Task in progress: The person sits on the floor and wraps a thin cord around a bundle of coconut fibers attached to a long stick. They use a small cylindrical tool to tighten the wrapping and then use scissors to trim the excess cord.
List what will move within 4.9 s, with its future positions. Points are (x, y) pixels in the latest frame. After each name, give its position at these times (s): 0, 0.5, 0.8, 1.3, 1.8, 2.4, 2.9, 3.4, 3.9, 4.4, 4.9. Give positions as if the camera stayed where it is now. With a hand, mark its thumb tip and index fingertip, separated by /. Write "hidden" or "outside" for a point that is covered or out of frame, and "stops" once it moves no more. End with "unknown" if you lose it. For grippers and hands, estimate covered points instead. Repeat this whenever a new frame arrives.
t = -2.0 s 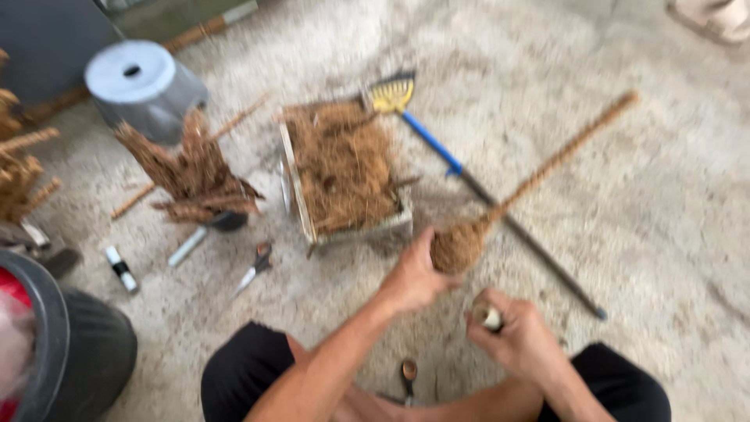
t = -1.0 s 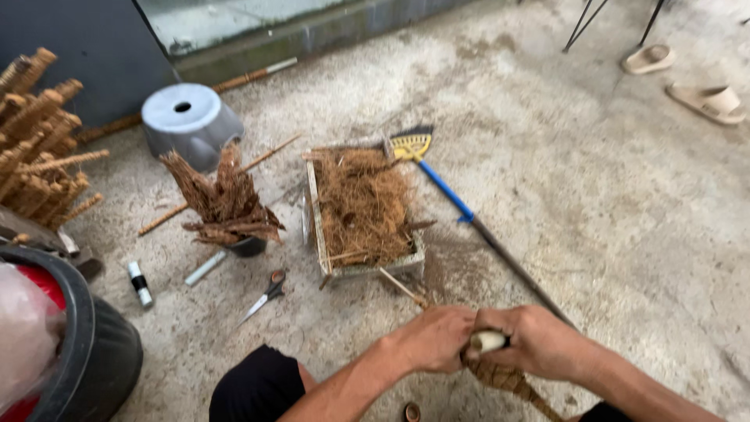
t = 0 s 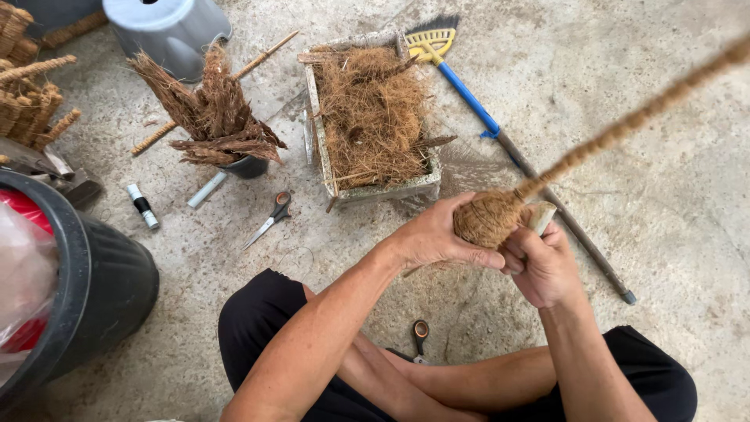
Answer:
coconut fiber bundle on a stick: (487, 219) (474, 209) (471, 206) (475, 210) (484, 216) (507, 252) (507, 291) (508, 258) (487, 215) (486, 219) (515, 227)
tube spool of black cord: (538, 223) (527, 239) (519, 250) (507, 260) (499, 270) (472, 295) (544, 244) (539, 247) (535, 250) (510, 257) (547, 247)
left hand: (492, 266)/(501, 205) (477, 252)/(485, 221) (475, 246)/(480, 216) (483, 243)/(466, 210) (485, 244)/(460, 198) (477, 254)/(478, 235) (494, 264)/(507, 259) (500, 299)/(511, 260) (487, 256)/(491, 238) (487, 249)/(474, 217) (499, 277)/(486, 213)
right hand: (513, 227)/(522, 233) (501, 241)/(514, 254) (487, 252)/(497, 266) (478, 258)/(488, 274) (473, 264)/(484, 281) (480, 301)/(480, 284) (514, 264)/(530, 264) (524, 257)/(526, 258) (512, 253)/(525, 254) (484, 252)/(497, 259) (513, 237)/(525, 214)

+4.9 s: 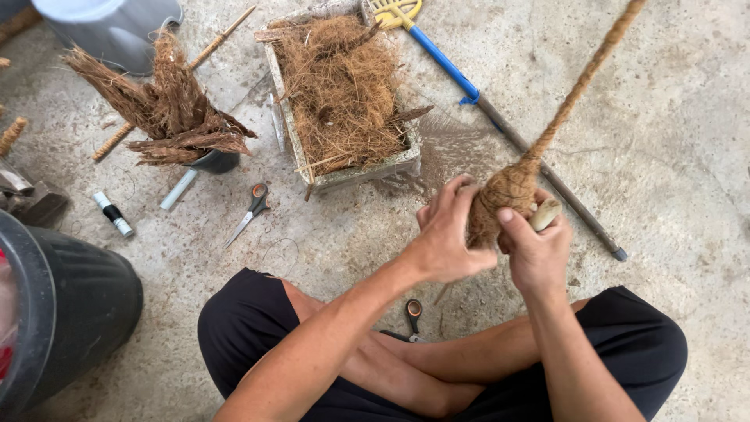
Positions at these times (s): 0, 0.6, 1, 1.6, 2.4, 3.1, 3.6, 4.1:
coconut fiber bundle on a stick: (506, 199) (548, 195) (586, 201) (617, 191) (630, 191) (631, 191) (551, 208) (522, 217)
tube spool of black cord: (541, 218) (579, 213) (611, 218) (621, 228) (621, 232) (628, 230) (581, 231) (555, 235)
left hand: (492, 253)/(475, 185) (427, 174)/(436, 147) (481, 214)/(481, 202) (478, 215)/(453, 230) (470, 236)/(458, 248) (456, 230)/(441, 247) (497, 214)/(494, 176) (500, 246)/(509, 219)
right hand: (504, 211)/(517, 183) (559, 217)/(555, 203) (591, 223)/(581, 208) (628, 199)/(622, 215) (635, 201)/(624, 226) (633, 201)/(627, 221) (551, 235)/(556, 191) (544, 244)/(523, 205)

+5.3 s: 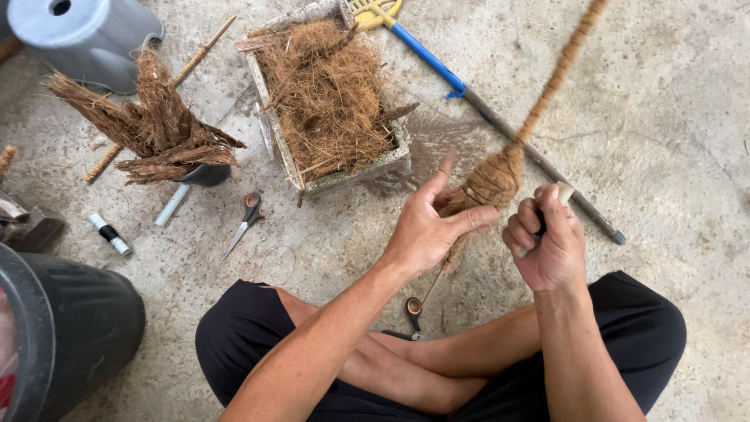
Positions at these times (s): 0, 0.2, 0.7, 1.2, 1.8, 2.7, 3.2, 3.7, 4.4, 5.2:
coconut fiber bundle on a stick: (491, 183) (473, 173) (473, 181) (474, 181) (476, 188) (485, 179) (472, 180) (481, 179) (469, 189) (447, 153)
tube spool of black cord: (544, 218) (529, 227) (529, 208) (511, 193) (504, 197) (468, 199) (489, 239) (531, 203) (492, 192) (486, 233)
left hand: (490, 217)/(447, 152) (480, 204)/(430, 151) (480, 216)/(443, 146) (482, 221)/(473, 162) (485, 227)/(490, 181) (469, 217)/(463, 168) (480, 217)/(444, 154) (483, 221)/(472, 167) (474, 219)/(481, 175) (462, 186)/(396, 124)
right hand: (558, 193)/(543, 206) (539, 200)/(528, 216) (553, 204)/(540, 193) (522, 187)/(531, 182) (501, 185)/(505, 167) (463, 231)/(514, 168) (485, 266)/(489, 211) (520, 202)/(526, 190) (465, 215)/(490, 171) (482, 264)/(493, 199)

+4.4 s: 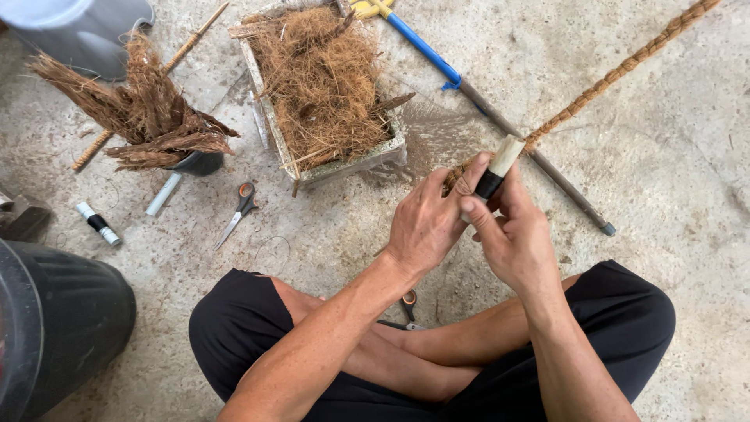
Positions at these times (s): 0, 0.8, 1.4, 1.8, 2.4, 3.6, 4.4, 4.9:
coconut fiber bundle on a stick: (469, 176) (447, 139) (447, 139) (443, 146) (443, 160) (421, 145) (449, 189) (437, 190)
tube spool of black cord: (492, 178) (487, 220) (612, 234) (585, 206) (507, 251) (493, 265) (474, 220) (468, 234)
left hand: (473, 207)/(482, 161) (462, 173)/(395, 108) (442, 167)/(437, 143) (438, 176)/(436, 130) (460, 189)/(441, 150) (445, 171)/(415, 134) (461, 221)/(434, 174) (450, 219)/(424, 175)
right hand: (465, 202)/(490, 157) (481, 251)/(492, 186) (577, 213)/(595, 226) (542, 194)/(547, 180) (467, 236)/(483, 274) (455, 247)/(474, 280) (464, 227)/(466, 217) (459, 244)/(468, 229)

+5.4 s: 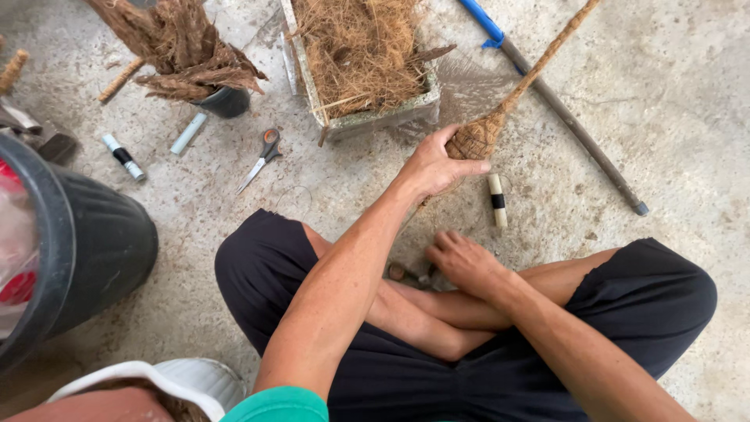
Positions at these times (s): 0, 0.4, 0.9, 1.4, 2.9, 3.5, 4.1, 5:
coconut fiber bundle on a stick: (473, 140) (462, 126) (450, 106) (456, 112) (470, 121) (477, 125) (469, 112) (470, 103)
black and orange scissors: (417, 277) (440, 233) (555, 185) (572, 149) (503, 167) (501, 168) (507, 167) (496, 172)
left hand: (487, 170)/(458, 126) (478, 157)/(457, 118) (461, 132)/(452, 102) (462, 135)/(462, 105) (474, 147)/(472, 108) (483, 151)/(480, 112) (481, 139)/(468, 98) (494, 131)/(474, 94)
right hand: (446, 263)/(434, 252) (457, 251)/(459, 240) (554, 204)/(538, 196) (564, 162)/(558, 150) (511, 182)/(465, 189) (496, 181)/(470, 185) (491, 187)/(468, 181) (477, 196)/(460, 183)

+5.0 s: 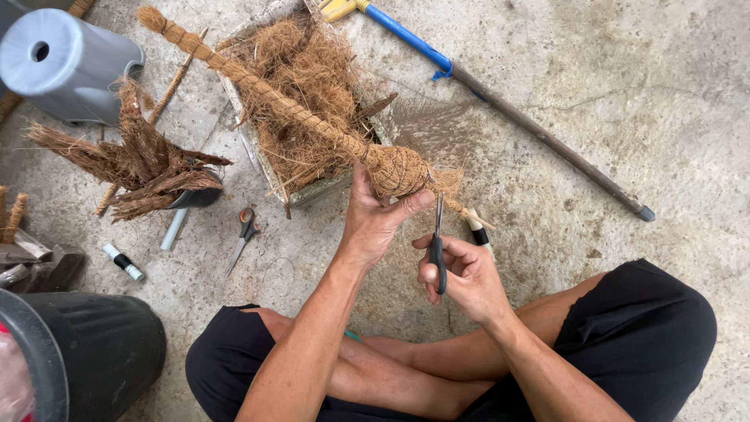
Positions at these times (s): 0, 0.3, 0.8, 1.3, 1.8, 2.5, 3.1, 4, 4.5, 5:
coconut fiber bundle on a stick: (395, 171) (399, 175) (400, 174) (396, 179) (393, 193) (398, 207) (402, 204) (409, 195) (406, 202) (414, 205)
black and orange scissors: (437, 241) (439, 238) (449, 233) (476, 222) (452, 202) (447, 204) (456, 203) (462, 194) (462, 190) (465, 185)
left hand: (426, 197)/(399, 159) (429, 201)/(402, 166) (430, 201)/(401, 162) (425, 213)/(396, 153) (420, 227)/(382, 161) (413, 235)/(383, 179) (415, 236)/(385, 181) (393, 218)/(385, 176) (417, 229)/(387, 185) (428, 233)/(409, 194)
right hand: (424, 269)/(415, 246) (423, 265)/(417, 243) (435, 256)/(427, 241) (446, 250)/(472, 196) (453, 232)/(451, 169) (453, 238)/(451, 187) (464, 224)/(463, 190) (463, 217)/(469, 187) (460, 214)/(469, 182) (466, 210)/(478, 172)

